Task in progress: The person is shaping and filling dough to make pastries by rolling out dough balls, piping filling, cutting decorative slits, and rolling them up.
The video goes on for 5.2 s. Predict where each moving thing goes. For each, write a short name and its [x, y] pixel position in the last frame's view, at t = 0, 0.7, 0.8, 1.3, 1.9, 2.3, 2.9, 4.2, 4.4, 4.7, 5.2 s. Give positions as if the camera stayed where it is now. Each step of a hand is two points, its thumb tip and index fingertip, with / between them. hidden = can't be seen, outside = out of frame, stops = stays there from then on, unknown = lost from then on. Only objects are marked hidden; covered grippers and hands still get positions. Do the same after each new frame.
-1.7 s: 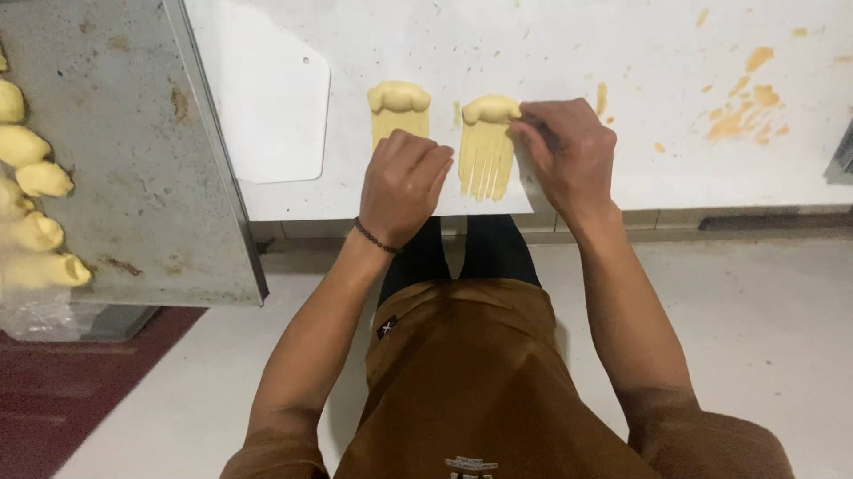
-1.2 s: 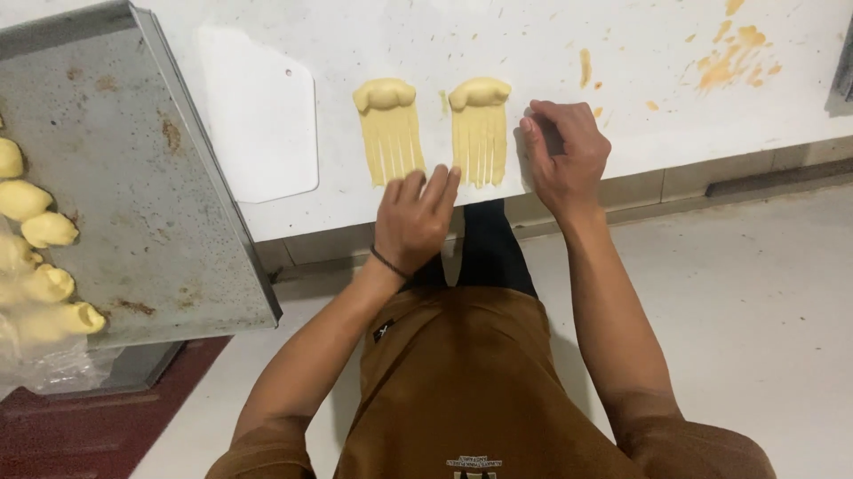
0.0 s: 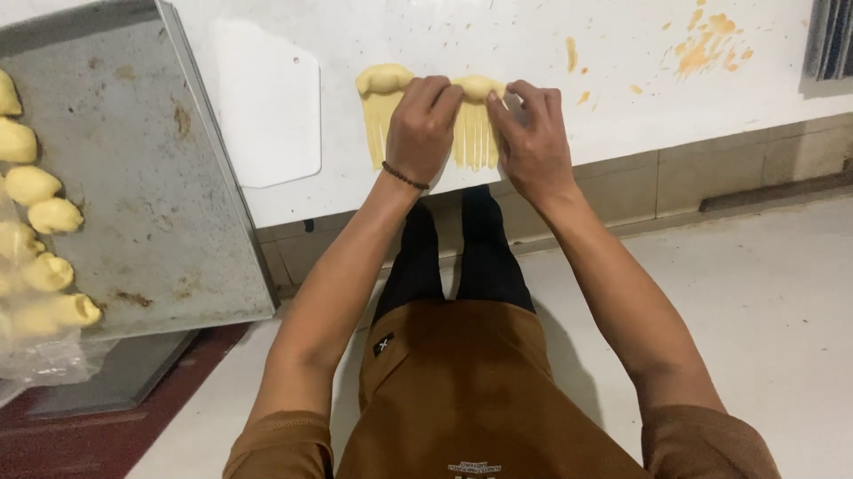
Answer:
yellow slit dough pastry: [476, 113] [477, 129] [477, 127] [473, 146] [474, 167] [479, 178] outside outside outside outside hidden
left hand: [458, 90]/[458, 99] [453, 132]/[453, 115] [456, 113]/[459, 108] [455, 141]/[454, 139] [453, 169]/[451, 150] [457, 193]/[474, 161] outside outside outside outside [359, 15]/outside
right hand: [506, 109]/[490, 95] [495, 140]/[509, 121] [501, 109]/[505, 103] [495, 145]/[497, 145] [485, 181]/[496, 160] [493, 192]/[490, 165] outside outside outside outside [601, 106]/[598, 97]

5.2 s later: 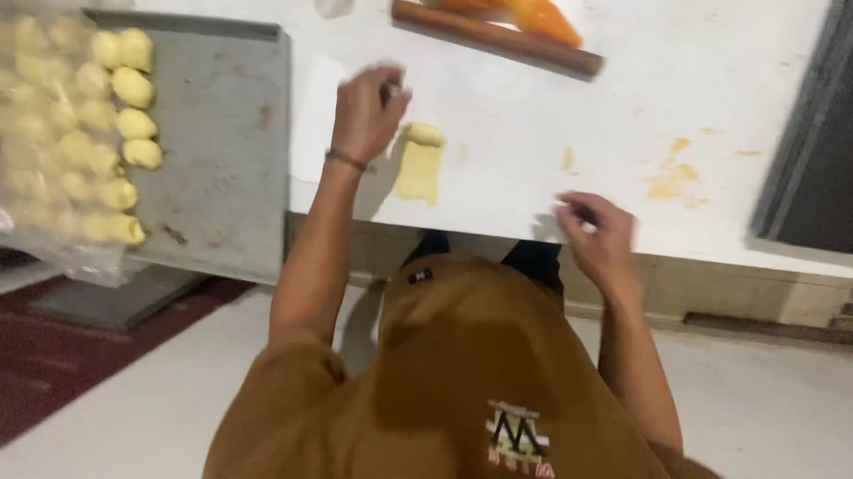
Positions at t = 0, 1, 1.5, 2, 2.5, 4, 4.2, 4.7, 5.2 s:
yellow slit dough pastry: [420, 160] [423, 150] [422, 147] [423, 157] [418, 166] [411, 207] [499, 200] outside outside
left hand: [413, 85]/[415, 67] [404, 137]/[406, 126] [410, 116]/[406, 120] [402, 133]/[407, 133] [403, 154]/[405, 153] [398, 210]/[403, 198] [486, 205]/[495, 182] outside outside
right hand: [569, 202]/[570, 195] [441, 132]/[450, 125] [437, 127]/[443, 123] [451, 142]/[449, 134] [432, 167]/[439, 164] [418, 219]/[430, 204] [507, 215]/[518, 191] outside outside

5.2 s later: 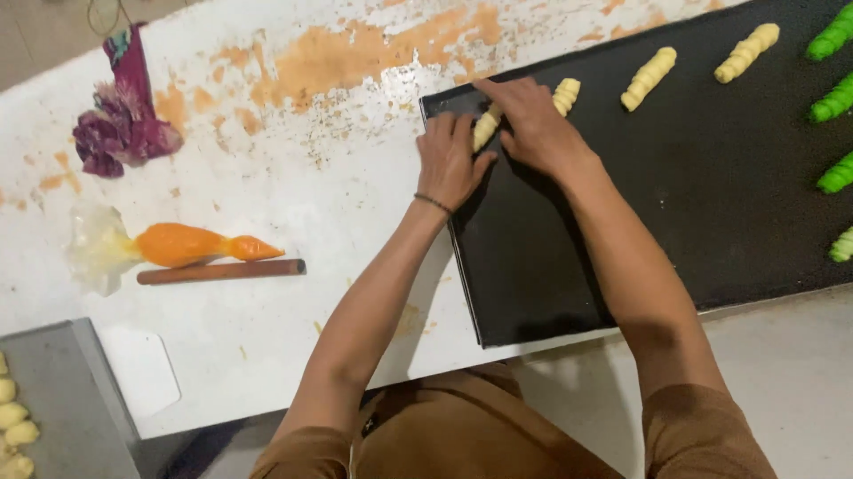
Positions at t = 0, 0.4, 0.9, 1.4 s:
left hand: [485, 157]/[471, 126] [486, 154]/[462, 116] [345, 356]/[341, 339] [54, 420]/[10, 437]
right hand: [504, 130]/[475, 88] [512, 126]/[479, 89] [501, 149]/[487, 134] [175, 382]/[175, 378]

